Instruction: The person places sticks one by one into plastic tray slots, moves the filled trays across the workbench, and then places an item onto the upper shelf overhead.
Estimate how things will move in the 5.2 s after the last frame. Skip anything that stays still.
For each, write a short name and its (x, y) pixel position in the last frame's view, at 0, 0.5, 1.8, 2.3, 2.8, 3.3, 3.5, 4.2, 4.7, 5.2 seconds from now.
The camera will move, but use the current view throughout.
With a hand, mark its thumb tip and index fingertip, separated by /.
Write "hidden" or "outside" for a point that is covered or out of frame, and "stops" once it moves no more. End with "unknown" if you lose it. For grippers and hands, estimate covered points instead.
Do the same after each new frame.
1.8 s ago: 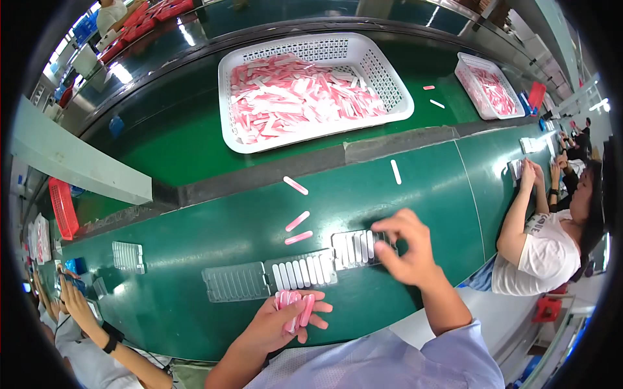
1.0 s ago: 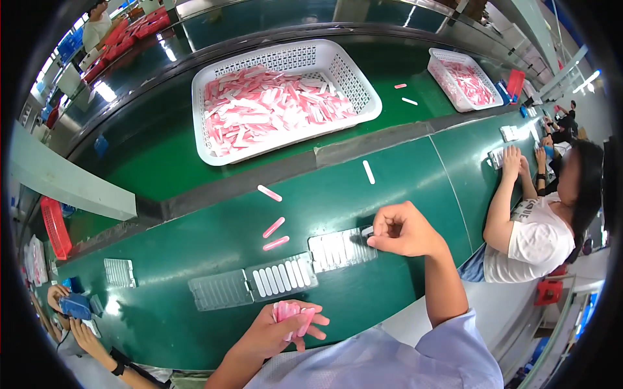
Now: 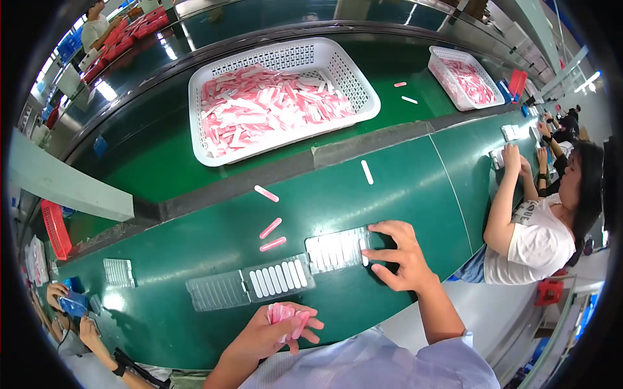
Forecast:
bunch of pink and white sticks: (287, 318) (301, 330) (293, 338) (301, 339) (311, 288) (318, 285) (317, 282) (322, 283) (301, 316) (205, 314)
pink and white stick: hidden hidden (354, 242) (344, 280) (359, 239) (362, 243) hidden hidden hidden hidden
left hand: (300, 317)/(313, 313) (318, 324)/(329, 319) (309, 338)/(316, 330) (321, 338)/(328, 334) (322, 296)/(325, 263) (320, 294)/(327, 261) (322, 290)/(330, 257) (322, 289)/(333, 255) (308, 320)/(322, 288) (216, 311)/(212, 286)
right hand: (376, 267)/(369, 253) (334, 327)/(329, 308) (356, 242)/(360, 220) (355, 276)/(351, 275) (364, 239)/(362, 234) (371, 269)/(361, 252) (362, 276)/(364, 249) (357, 284)/(349, 253) (359, 273)/(349, 248) (364, 269)/(359, 233)

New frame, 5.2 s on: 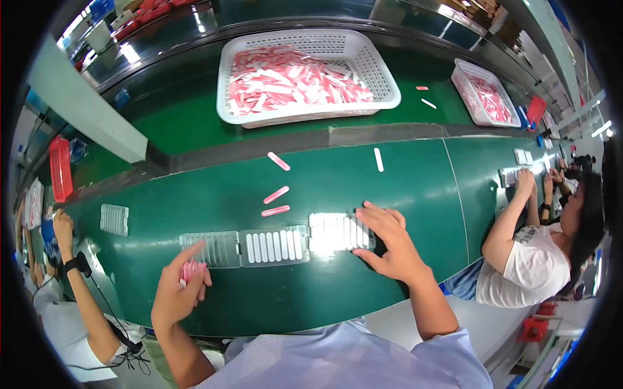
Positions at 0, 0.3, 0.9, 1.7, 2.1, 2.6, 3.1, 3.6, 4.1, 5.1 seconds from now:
bunch of pink and white sticks: (192, 271) (187, 271) (196, 274) (176, 307) (190, 323) (265, 309) (237, 276) (251, 251) (261, 263) (245, 261)
clear slotted plastic tray: (341, 232) (342, 245) (342, 242) (323, 242) (278, 235) (208, 235) (217, 233) stops
clear slotted plastic tray: (274, 246) (274, 246) (272, 246) (259, 242) (217, 236) (162, 238) stops
clear slotted plastic tray: (210, 249) (211, 251) (211, 251) (192, 279) (206, 294) (279, 281) (279, 285) (304, 254) (301, 264) (282, 254)
left hand: (204, 270)/(205, 245) (196, 274)/(195, 238) (201, 277)/(200, 242) (180, 309)/(180, 281) (194, 322)/(195, 295) (267, 312)/(270, 285) (245, 280)/(253, 260) (268, 259)/(279, 243) (278, 274)/(289, 258) (254, 264)/(267, 240)
right hand: (360, 254)/(361, 215) (362, 265)/(361, 228) (309, 285)/(292, 246) (334, 263)/(328, 224) (292, 256)/(277, 216) (226, 260)/(205, 226) (308, 303)/(302, 267) (320, 271)/(319, 234) (311, 284)/(306, 249) (288, 274)/(277, 238)

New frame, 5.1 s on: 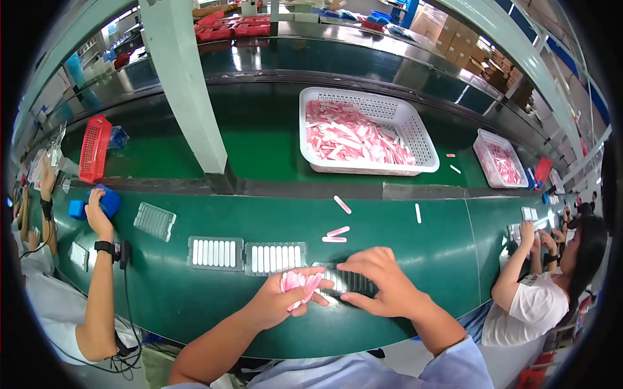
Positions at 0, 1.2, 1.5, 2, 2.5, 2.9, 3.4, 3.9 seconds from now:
bunch of pink and white sticks: (300, 286) (284, 274) (285, 272) (288, 280) (287, 275) (288, 279) (293, 284) (287, 280)
pink and white stick: hidden (301, 268) (300, 267) (312, 269) (323, 280) hidden hidden hidden
pink and white stick: hidden hidden hidden hidden (304, 270) (343, 260) hidden hidden
pink and white stick: hidden hidden hidden hidden hidden (307, 275) (314, 280) (350, 263)
left hand: (312, 288)/(321, 270) (298, 276)/(304, 260) (299, 275)/(303, 257) (306, 286)/(312, 266) (300, 280)/(307, 262) (301, 286)/(308, 268) (305, 292)/(314, 271) (303, 283)/(308, 272)
right hand: (346, 298)/(343, 265) (328, 278)/(320, 248) (327, 275)/(327, 248) (325, 258)/(323, 258) (332, 293)/(331, 275) (350, 256)/(350, 256) (323, 284)/(322, 271) (364, 268)/(360, 262)

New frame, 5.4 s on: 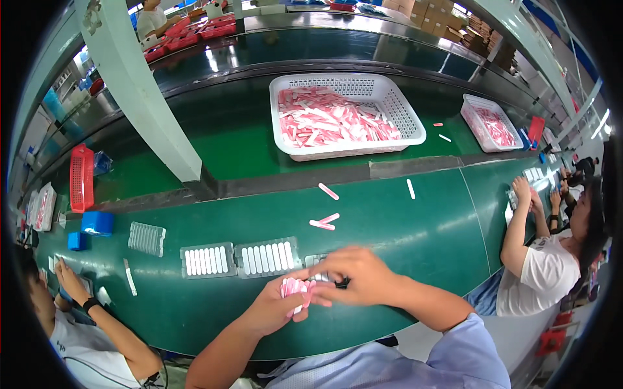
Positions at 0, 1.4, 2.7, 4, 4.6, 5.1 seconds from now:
bunch of pink and white sticks: (296, 290) (302, 299) (297, 289) (311, 306) (307, 300) (307, 298)
pink and white stick: hidden hidden hidden hidden (330, 293) (365, 266)
left hand: (313, 293)/(323, 271) (319, 300)/(329, 291) (315, 305)/(319, 271) (326, 312)/(336, 302) (325, 305)/(334, 296) (319, 301)/(332, 293)
right hand: (320, 290)/(317, 276) (355, 288)/(354, 266) (375, 251)/(373, 253) (344, 276)/(346, 273) (340, 288)/(341, 290) (375, 276)/(376, 270)

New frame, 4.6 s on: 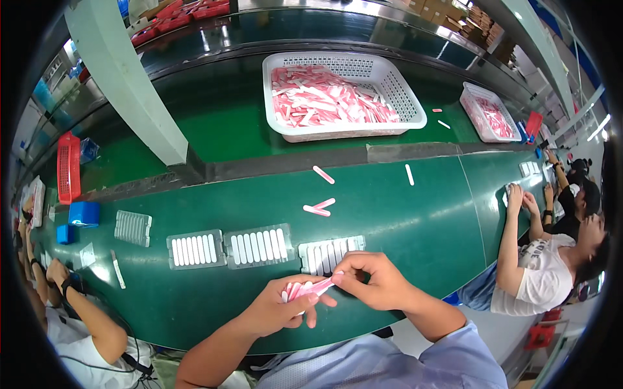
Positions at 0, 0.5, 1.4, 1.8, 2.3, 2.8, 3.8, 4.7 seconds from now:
bunch of pink and white sticks: (302, 291) (302, 289) (303, 290) (304, 289) (303, 289) (306, 291) (313, 301) (315, 303)
pink and white stick: (326, 284) (362, 255) hidden hidden hidden hidden hidden hidden
left hand: (320, 297)/(330, 286) (314, 293)/(328, 284) (316, 294)/(327, 285) (316, 295)/(327, 285) (317, 294)/(329, 286) (318, 295)/(329, 288) (324, 310)/(338, 301) (327, 314)/(341, 304)
right hand: (336, 279)/(337, 280) (373, 266)/(374, 260) (356, 280)/(346, 251) (363, 285)/(348, 252) (366, 273)/(352, 244) (362, 277)/(348, 245) (355, 290)/(336, 258) (346, 285)/(327, 253)

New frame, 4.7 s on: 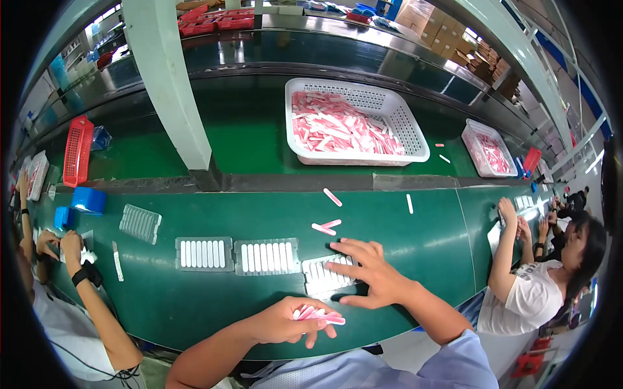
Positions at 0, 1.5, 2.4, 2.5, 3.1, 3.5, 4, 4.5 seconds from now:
bunch of pink and white sticks: (315, 314) (339, 337) hidden hidden (322, 338) (324, 344) (275, 332) (278, 344)
clear slotted plastic tray: (267, 257) (152, 258) (130, 261) stops
clear slotted plastic tray: (203, 254) (107, 261) (99, 260) stops
clear slotted plastic tray: (332, 273) (197, 260) (178, 264) stops
clear slotted plastic tray: (140, 224) (140, 224) (136, 214) (137, 213) (183, 193) (262, 232) (337, 311) (339, 311)
left hand: (326, 325)/(340, 317) (359, 349)/(367, 347) (356, 354)/(358, 354) (347, 360)/(355, 361) (351, 374)/(355, 371) (323, 359)/(337, 355) (288, 333)/(298, 323) (294, 345)/(300, 336)
right hand: (345, 300)/(331, 268) (217, 274)/(198, 240) (147, 219)/(136, 223) (147, 224)/(139, 225) (187, 215)/(178, 195) (274, 254)/(258, 231) (354, 333)/(342, 312) (322, 327)/(320, 325)

